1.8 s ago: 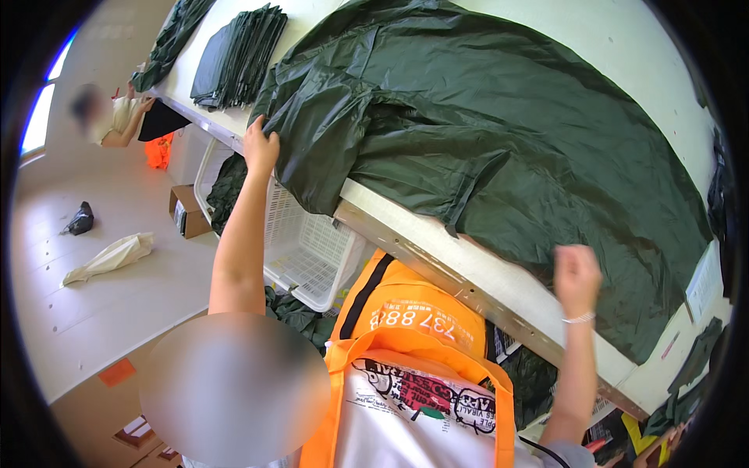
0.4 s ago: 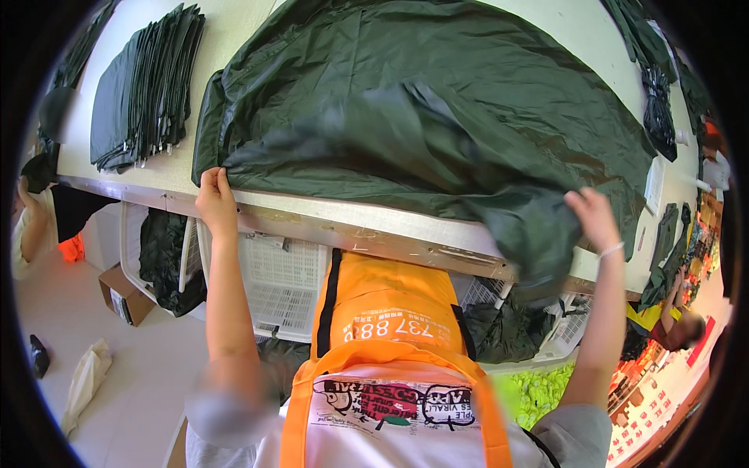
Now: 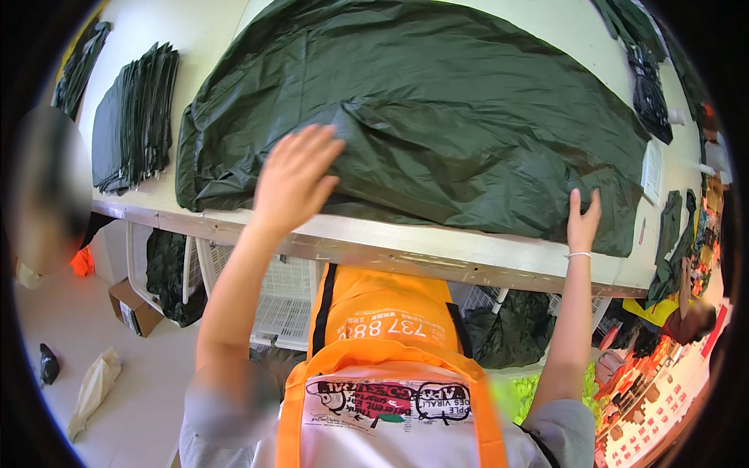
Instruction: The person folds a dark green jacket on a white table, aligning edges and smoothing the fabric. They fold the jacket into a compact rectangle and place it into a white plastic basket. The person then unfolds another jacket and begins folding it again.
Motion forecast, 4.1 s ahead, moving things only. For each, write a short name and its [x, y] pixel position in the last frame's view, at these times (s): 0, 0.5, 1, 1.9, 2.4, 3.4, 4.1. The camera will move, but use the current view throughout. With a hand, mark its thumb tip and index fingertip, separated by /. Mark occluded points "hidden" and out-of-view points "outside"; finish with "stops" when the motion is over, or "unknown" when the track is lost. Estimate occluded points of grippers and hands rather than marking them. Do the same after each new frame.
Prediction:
dark green rain jacket: [415, 123] [472, 123] [439, 102] [497, 175] [460, 180] [384, 169] [381, 173]
left hand: [327, 176]/[337, 141] [332, 144]/[329, 102] [312, 28]/outside [241, 192]/[231, 173] [261, 212]/[243, 198] [285, 223]/[264, 201] [280, 228]/[263, 203]
right hand: [575, 192]/[593, 190] [556, 176]/[562, 154] [571, 90]/[569, 65] [597, 248]/[601, 220] [585, 245]/[590, 225] [480, 127]/[496, 141] [505, 158]/[511, 153]

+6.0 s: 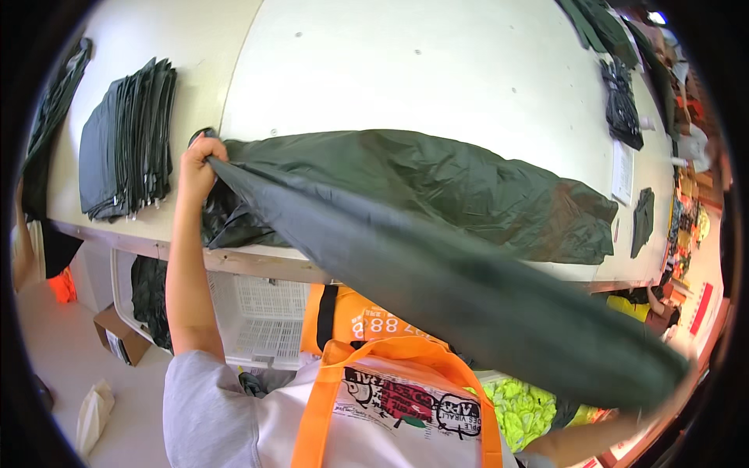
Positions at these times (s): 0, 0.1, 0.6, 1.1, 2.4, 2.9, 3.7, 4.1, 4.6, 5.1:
dark green rain jacket: [404, 211] [422, 202] [444, 202] [482, 201] [429, 191] [299, 216] [413, 155] [411, 149] [406, 120] [398, 122]
left hand: [216, 154]/[219, 157] [222, 145]/[227, 141] [327, 161]/[284, 140] [353, 150]/[322, 121] [483, 194]/[469, 162] [462, 207]/[451, 189] [375, 224]/[370, 217] [288, 129]/[293, 123] [303, 86]/[296, 99] [305, 118]/[280, 125]
right hand: [678, 320]/[673, 310] [620, 220]/[612, 231] [523, 209]/[532, 184] [562, 214]/[573, 208] [642, 182]/[623, 151] [324, 194]/[302, 160] [526, 180]/[531, 187] [515, 171]/[521, 170] [519, 174]/[522, 176] [409, 48]/[416, 53]

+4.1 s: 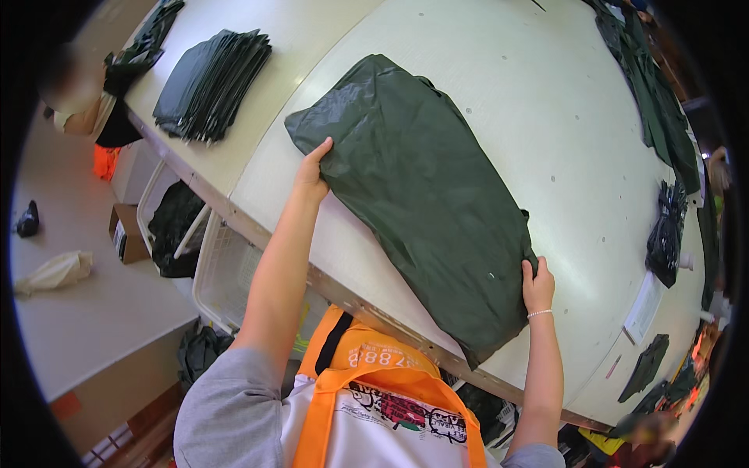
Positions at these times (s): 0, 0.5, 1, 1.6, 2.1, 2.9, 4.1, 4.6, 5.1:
dark green rain jacket: [427, 199] [436, 172] [424, 169] [424, 172] [409, 151] [403, 198] [415, 222] [402, 217] [417, 216]
left hand: [328, 137]/[338, 135] [359, 107]/[352, 116] [346, 134]/[330, 133] [345, 124]/[331, 108] [320, 150]/[325, 154] [398, 145]/[407, 114] [436, 236]/[453, 217] [399, 218]/[421, 222] [338, 198]/[336, 196]
right hand: [525, 261]/[533, 264] [528, 266]/[532, 269] [463, 106]/[470, 114] [450, 87]/[457, 82] [475, 90]/[480, 83] [405, 88]/[427, 103] [484, 287]/[496, 265] [424, 160]/[443, 140] [463, 237]/[472, 230]

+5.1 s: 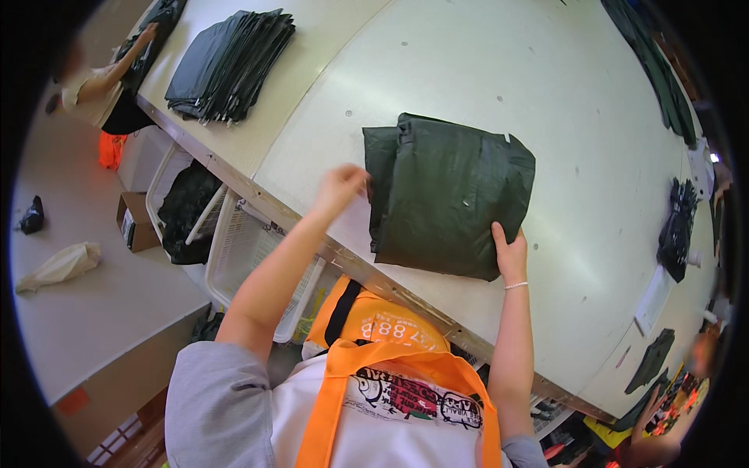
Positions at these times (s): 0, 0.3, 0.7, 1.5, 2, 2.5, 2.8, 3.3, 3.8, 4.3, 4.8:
dark green rain jacket: [451, 199] [447, 201] [455, 199] [474, 223] [451, 235] [441, 248] [428, 254] [388, 108] [366, 109] [488, 179] [393, 262]
dark green storage pouch: [197, 66] [197, 66] [197, 66] [197, 66] [197, 66] [197, 66] [197, 66] [197, 66] [197, 67] [346, 121] [412, 150]
left hand: [371, 179]/[368, 177] [378, 125]/[378, 126] [424, 101]/[434, 127] [392, 252]/[387, 239] [425, 233]/[434, 197] [398, 260]/[372, 237] [387, 294]/[365, 260] [390, 189]/[382, 164] [235, 71]/[218, 64] [358, 198]/[362, 178] [408, 192]/[412, 186]
right hand: [496, 221]/[503, 215] [506, 187]/[503, 183] [506, 190]/[523, 192] [519, 308]/[530, 298] [482, 242]/[502, 221] [457, 275]/[505, 266] [442, 289]/[496, 265] [349, 166]/[380, 121] [365, 161]/[365, 124] [471, 207]/[496, 187] [403, 336]/[406, 287]

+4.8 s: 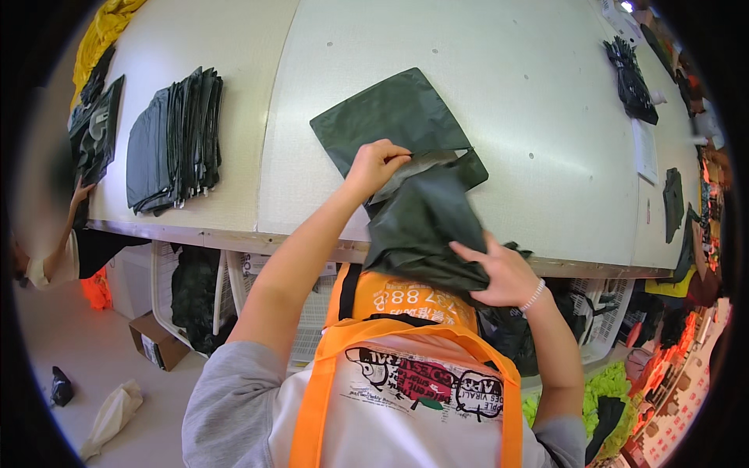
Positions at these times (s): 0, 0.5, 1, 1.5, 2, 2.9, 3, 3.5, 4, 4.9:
dark green rain jacket: [431, 228] [426, 198] [467, 235] [460, 225] [462, 231] [439, 179] [441, 182] [434, 191] [451, 183] [520, 175]
dark green storage pouch: [392, 126] [422, 119] [437, 139] [389, 146] [462, 132] [450, 111] [451, 112] [455, 127] [472, 122] [492, 122]
left hand: [407, 165]/[407, 158] [353, 168]/[349, 148] [446, 230]/[434, 227] [472, 149]/[463, 140] [488, 221]/[505, 201] [422, 206]/[426, 188] [427, 205]/[433, 190] [436, 214]/[437, 195] [448, 200]/[449, 185] [513, 197]/[542, 143]
right hand: [475, 288]/[455, 242] [451, 224]/[442, 185] [457, 199]/[460, 175] [440, 217]/[443, 206] [452, 194]/[454, 182] [471, 150]/[475, 144] [470, 156]/[472, 147] [427, 129]/[433, 107] [456, 125]/[459, 109] [491, 199]/[494, 185]

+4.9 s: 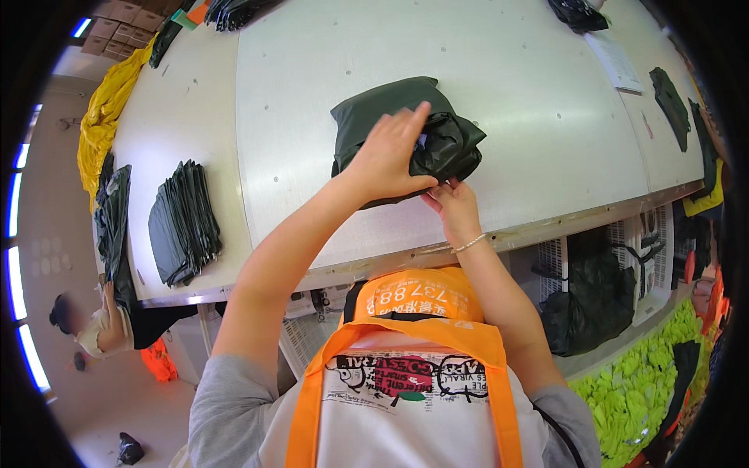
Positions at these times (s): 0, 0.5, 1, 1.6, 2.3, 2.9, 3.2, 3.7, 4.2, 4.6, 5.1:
dark green rain jacket: [442, 150] [430, 185] [430, 205] [456, 185] [442, 150] [434, 117] [427, 122] [446, 127] [464, 109] [509, 68] [544, 55]
dark green storage pouch: [380, 117] [390, 124] [401, 132] [405, 132] [388, 116] [376, 94] [371, 101] [390, 107] [411, 108] [475, 111] [548, 87]
left hand: [434, 176]/[433, 109] [455, 161]/[463, 153] [466, 185]/[471, 183] [447, 206]/[460, 171] [427, 184]/[457, 157] [397, 145]/[424, 109] [388, 134]/[406, 98] [421, 155]/[426, 106] [436, 132]/[450, 93] [490, 83]/[491, 52] [539, 66]/[527, 40]
right hand: [433, 185]/[434, 171] [443, 189]/[440, 182] [466, 201]/[463, 203] [472, 206]/[472, 213] [431, 180]/[428, 176] [413, 143]/[403, 158] [410, 161]/[404, 184] [421, 161]/[416, 188] [479, 137]/[484, 131] [543, 101]/[552, 100] [644, 133]/[645, 126]

